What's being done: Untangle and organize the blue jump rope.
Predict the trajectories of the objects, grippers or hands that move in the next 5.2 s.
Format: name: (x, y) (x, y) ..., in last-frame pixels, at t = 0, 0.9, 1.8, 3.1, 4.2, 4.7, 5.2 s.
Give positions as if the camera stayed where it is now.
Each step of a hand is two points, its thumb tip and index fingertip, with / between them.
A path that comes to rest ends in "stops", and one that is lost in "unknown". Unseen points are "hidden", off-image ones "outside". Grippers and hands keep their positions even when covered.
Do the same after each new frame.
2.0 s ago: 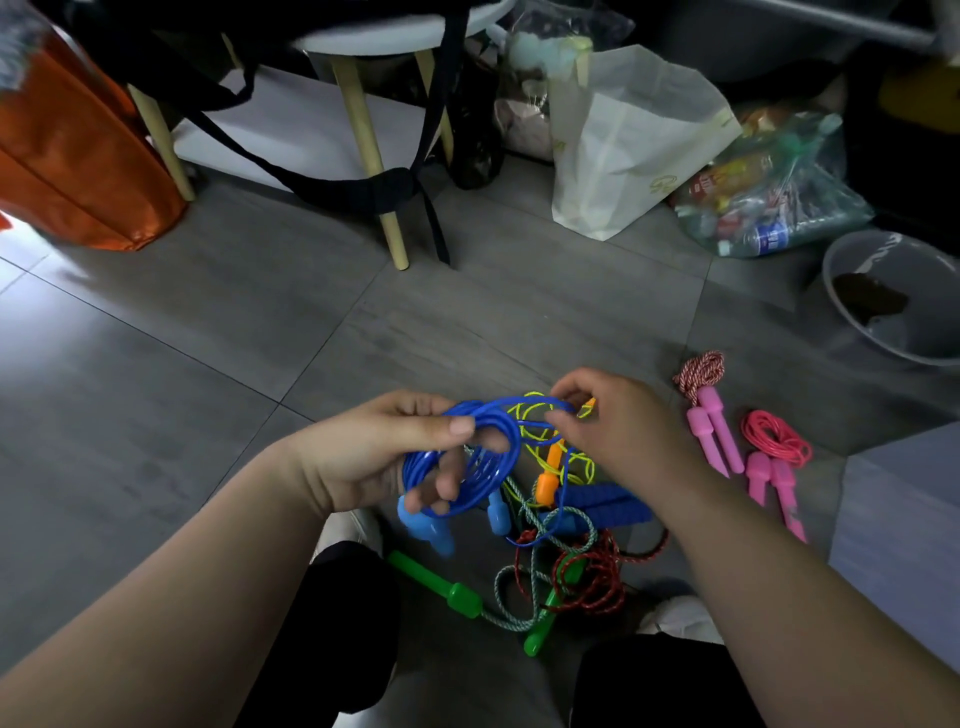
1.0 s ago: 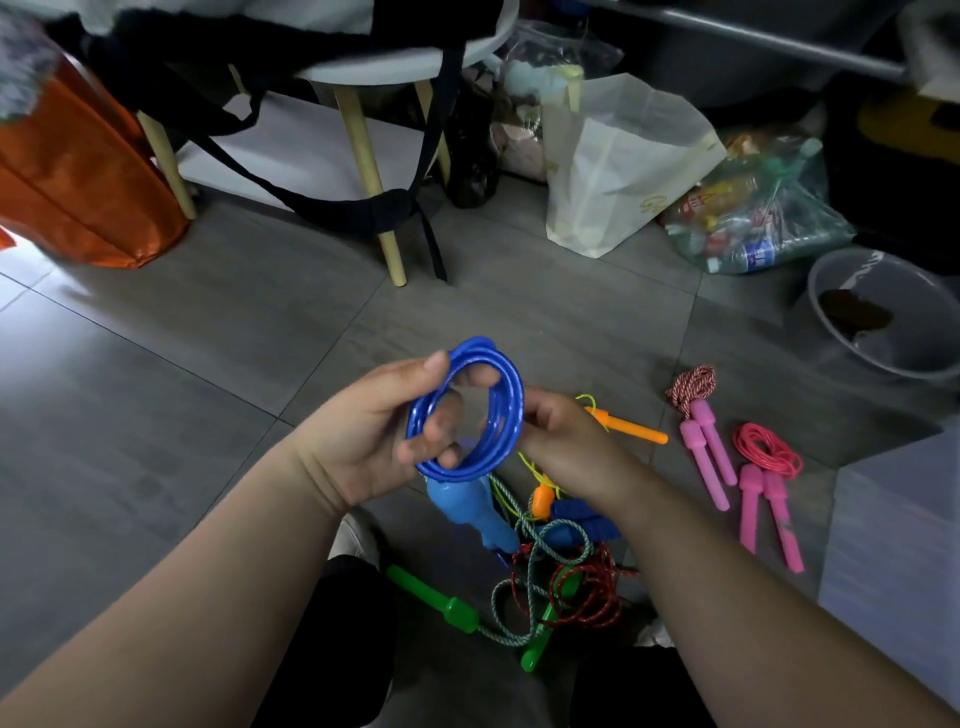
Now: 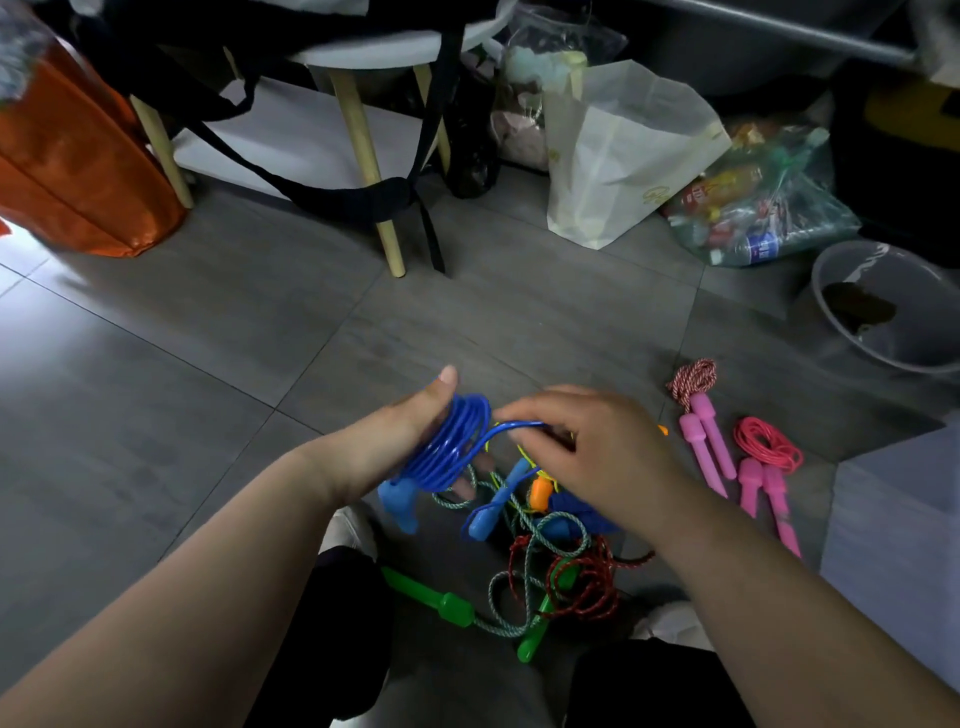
blue jump rope with light blue handles: (450, 446) (400, 333) (473, 470) (395, 349) (483, 412) (506, 413) (486, 400)
left hand: (476, 359)/(496, 455) (370, 290)/(420, 274) (498, 395)/(525, 489) (352, 288)/(419, 296) (469, 338)/(497, 385) (488, 388)/(493, 408) (464, 378)/(475, 391)
right hand: (502, 426)/(482, 417) (538, 444)/(532, 447) (508, 432)/(511, 411) (547, 461)/(537, 465) (487, 405)/(487, 391) (518, 391)/(518, 401) (535, 368)/(527, 376)

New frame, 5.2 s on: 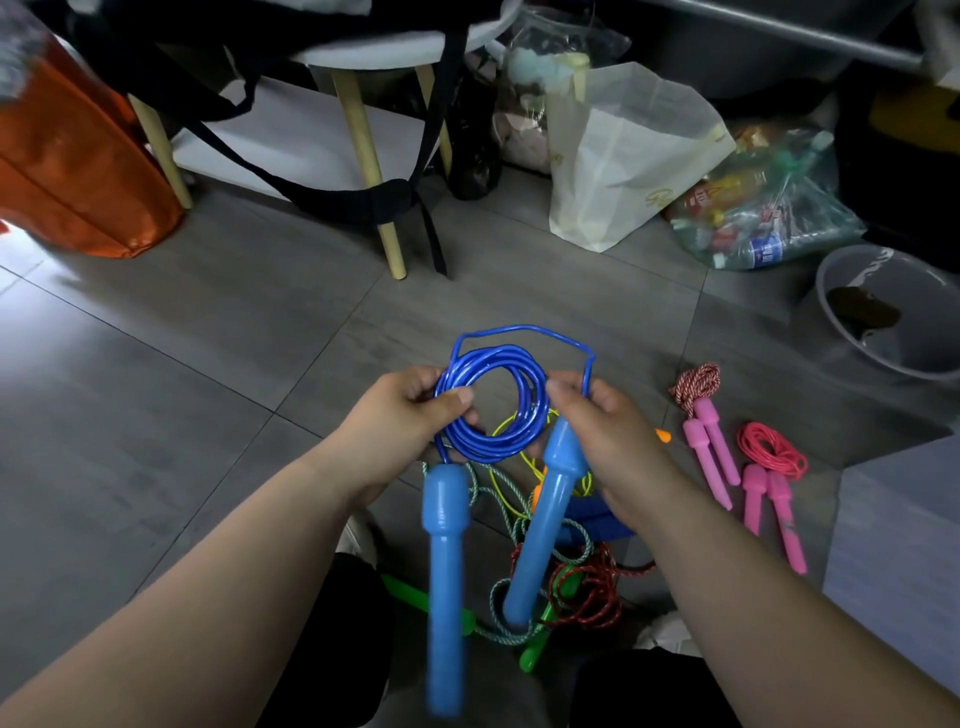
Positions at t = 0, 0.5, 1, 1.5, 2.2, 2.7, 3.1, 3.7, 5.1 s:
blue jump rope with light blue handles: (492, 408) (506, 437) (503, 440) (514, 394) (487, 376) (442, 367) (450, 380) (497, 395) (511, 403)
left hand: (469, 386)/(481, 400) (488, 407)/(491, 435) (503, 402)/(518, 423) (481, 368)/(506, 384) (449, 341)/(478, 347) (403, 335)/(428, 343) (422, 350)/(436, 373) (467, 368)/(485, 370) (495, 378)/(516, 377)
right hand: (542, 376)/(533, 384) (710, 319)/(689, 337) (506, 401)/(521, 314) (508, 419)/(502, 373) (605, 436)/(613, 451) (661, 428)/(667, 437) (644, 427)/(646, 452) (597, 367)/(602, 365) (534, 391)/(526, 388)

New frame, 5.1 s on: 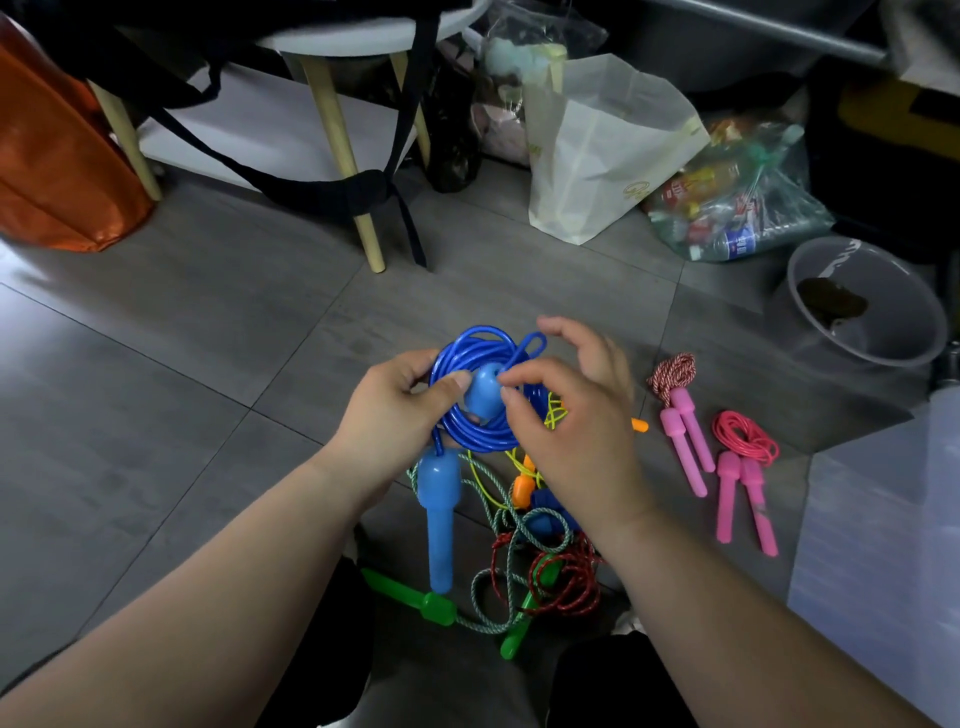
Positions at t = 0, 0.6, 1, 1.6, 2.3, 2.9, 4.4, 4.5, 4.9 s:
blue jump rope with light blue handles: (480, 393) (479, 375) (513, 400) (491, 378) (455, 354) (395, 325) (477, 363) (459, 353) (486, 350)
left hand: (465, 369)/(484, 367) (449, 353)/(474, 346) (482, 378)/(512, 374) (462, 364)/(489, 385) (412, 325)/(432, 334) (359, 307)/(372, 302) (449, 340)/(460, 352) (429, 329)/(440, 339) (448, 330)/(470, 338)
right hand: (502, 381)/(496, 378) (550, 390)/(534, 377) (467, 418)/(492, 425) (483, 403)/(480, 354) (525, 444)/(531, 404) (536, 394)/(524, 417) (476, 388)/(511, 347) (487, 375)/(503, 351) (499, 399)/(489, 360)

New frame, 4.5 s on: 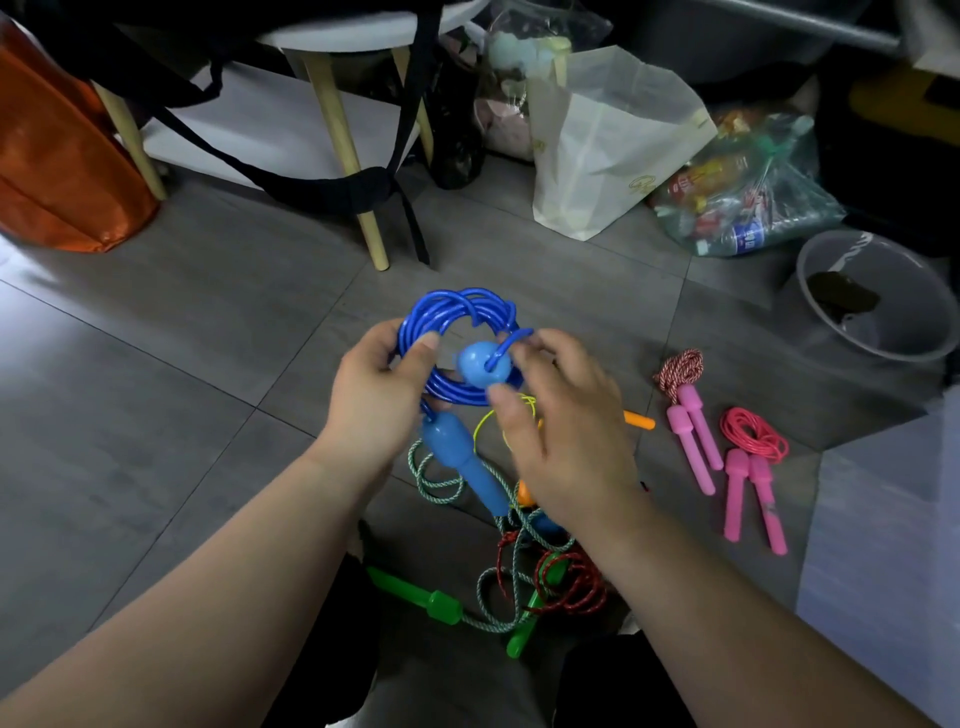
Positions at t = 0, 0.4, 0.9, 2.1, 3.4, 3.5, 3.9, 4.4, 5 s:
blue jump rope with light blue handles: (462, 351) (490, 348) (517, 386) (469, 363) (443, 325) (434, 322) (463, 348) (464, 354) (436, 353)
left hand: (432, 327)/(443, 338) (451, 328)/(473, 336) (481, 350)/(500, 368) (437, 335)/(452, 345) (416, 316)/(430, 323) (410, 321)/(422, 322) (446, 347)/(449, 351) (459, 352)/(460, 350) (436, 355)/(427, 349)
right hand: (491, 373)/(508, 349) (504, 397)/(493, 359) (509, 421)/(524, 431) (488, 440)/(477, 409) (477, 425)/(481, 387) (507, 411)/(500, 378) (518, 354)/(543, 346) (542, 333)/(639, 273) (447, 421)/(473, 312)

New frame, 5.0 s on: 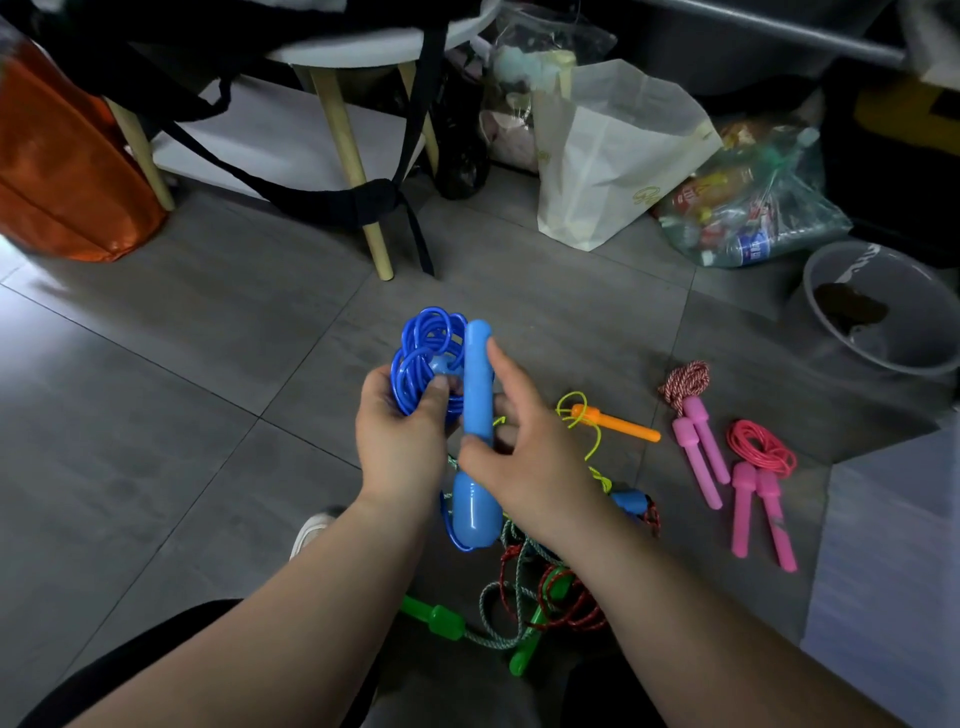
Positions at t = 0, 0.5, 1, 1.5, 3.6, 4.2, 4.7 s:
blue jump rope with light blue handles: (439, 369) (461, 383) (451, 410) (442, 408) (536, 445) (492, 400) (517, 411)
left hand: (440, 370)/(431, 365) (474, 393)/(496, 374) (446, 401)/(465, 399) (428, 389)/(439, 388) (522, 425)/(547, 417) (472, 384)/(489, 373) (499, 397)/(509, 394)
right hand: (450, 438)/(477, 328) (480, 439)/(476, 340) (479, 448)/(461, 355) (469, 464)/(440, 375) (535, 429)/(511, 437) (497, 400)/(469, 387) (501, 403)/(508, 383)

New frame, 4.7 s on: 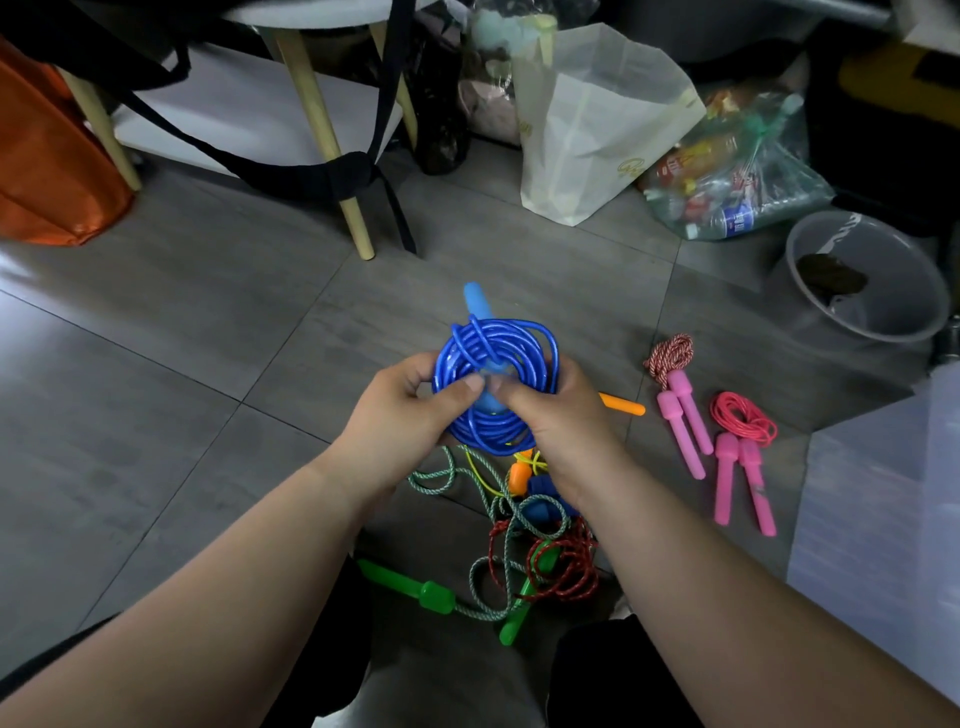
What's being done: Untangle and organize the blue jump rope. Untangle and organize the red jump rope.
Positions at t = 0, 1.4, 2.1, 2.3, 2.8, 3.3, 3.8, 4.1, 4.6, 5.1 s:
blue jump rope with light blue handles: (497, 384) (463, 405) (447, 381) (441, 384) (520, 356) (676, 419) (697, 445) (688, 443) (702, 440) (707, 436)
left hand: (477, 370)/(487, 366) (449, 356)/(429, 396) (437, 334)/(434, 366) (427, 330)/(425, 359) (519, 348)/(524, 305) (663, 419)/(677, 412) (697, 439)/(687, 416) (691, 439)/(684, 414) (681, 430)/(673, 399) (503, 475)/(495, 451)
right hand: (480, 377)/(487, 357) (477, 475)/(469, 393) (436, 459)/(421, 419) (424, 464)/(430, 426) (501, 417)/(510, 397) (674, 452)/(661, 419) (685, 468)/(687, 450) (676, 449)/(683, 441) (700, 456)/(736, 453) (579, 472)/(576, 453)

